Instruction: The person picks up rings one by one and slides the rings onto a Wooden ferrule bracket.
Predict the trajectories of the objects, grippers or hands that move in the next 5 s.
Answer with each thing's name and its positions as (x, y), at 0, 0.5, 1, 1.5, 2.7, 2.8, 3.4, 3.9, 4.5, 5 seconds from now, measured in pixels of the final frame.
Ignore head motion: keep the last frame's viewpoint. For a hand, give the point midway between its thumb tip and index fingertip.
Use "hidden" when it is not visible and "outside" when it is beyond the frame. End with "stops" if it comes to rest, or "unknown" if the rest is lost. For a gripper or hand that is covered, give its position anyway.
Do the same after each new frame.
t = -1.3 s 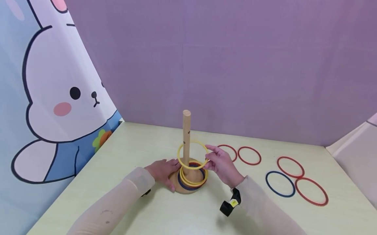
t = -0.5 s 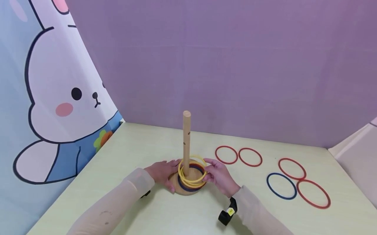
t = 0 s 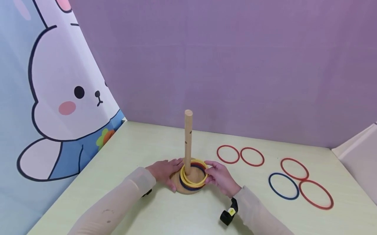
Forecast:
red plastic ring: (228, 154) (228, 154) (228, 154) (228, 154) (227, 160) (226, 163) (225, 171) stops
right hand: (204, 167) (205, 167) (206, 165) (220, 157) (230, 172) (232, 175) (234, 172) (234, 171) (231, 170) (230, 170)

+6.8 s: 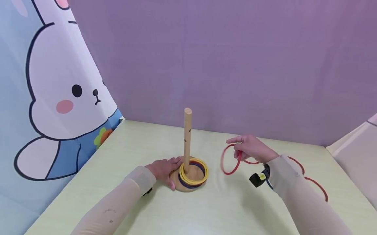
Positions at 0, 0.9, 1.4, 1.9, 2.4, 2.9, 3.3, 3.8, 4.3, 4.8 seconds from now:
red plastic ring: (231, 159) (225, 131) (219, 115) (210, 116) (199, 117) (193, 121) (191, 127) (190, 139) (190, 148) (190, 158)
right hand: (229, 146) (234, 122) (231, 109) (223, 109) (212, 108) (205, 111) (202, 117) (200, 130) (199, 141) (198, 149)

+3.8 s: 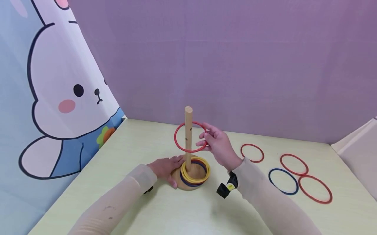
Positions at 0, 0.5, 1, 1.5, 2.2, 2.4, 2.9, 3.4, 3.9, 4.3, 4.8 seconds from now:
red plastic ring: (191, 137) (192, 147) (192, 156) (193, 164) (196, 168) stops
right hand: (201, 128) (200, 139) (199, 148) (200, 155) (205, 161) (205, 162) (211, 162) (246, 163) (283, 179) (293, 186) (294, 186)

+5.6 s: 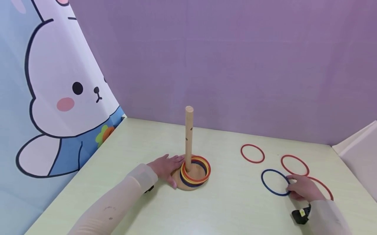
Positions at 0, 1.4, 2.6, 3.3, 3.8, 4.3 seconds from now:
blue plastic ring: (276, 182) (263, 179) (243, 168) (237, 156) (233, 141) (230, 125)
right hand: (287, 185) (272, 178) (251, 165) (245, 152) (242, 136) (242, 121)

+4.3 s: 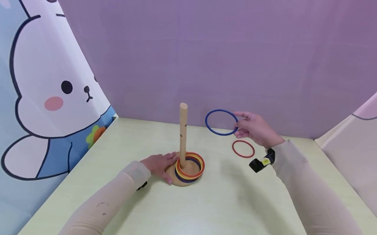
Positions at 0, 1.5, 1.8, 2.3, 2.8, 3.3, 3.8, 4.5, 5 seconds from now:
blue plastic ring: (222, 122) (197, 109) (192, 109) (186, 116) (187, 128) (185, 139) (185, 147) (190, 158) (190, 163)
right hand: (233, 119) (212, 108) (206, 108) (200, 115) (199, 125) (197, 135) (196, 143) (198, 156) (198, 161)

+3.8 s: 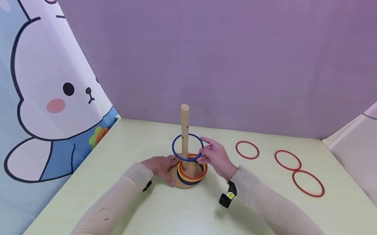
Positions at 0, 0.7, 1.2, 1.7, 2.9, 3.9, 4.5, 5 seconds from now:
blue plastic ring: (188, 148) (193, 159) (193, 163) stops
red plastic ring: (247, 149) (247, 149) (247, 149) (247, 149) (247, 149) (245, 154) (232, 164) (232, 164)
right hand: (199, 144) (201, 157) (201, 161) (203, 163) (239, 156) (240, 162) (239, 173) (240, 163)

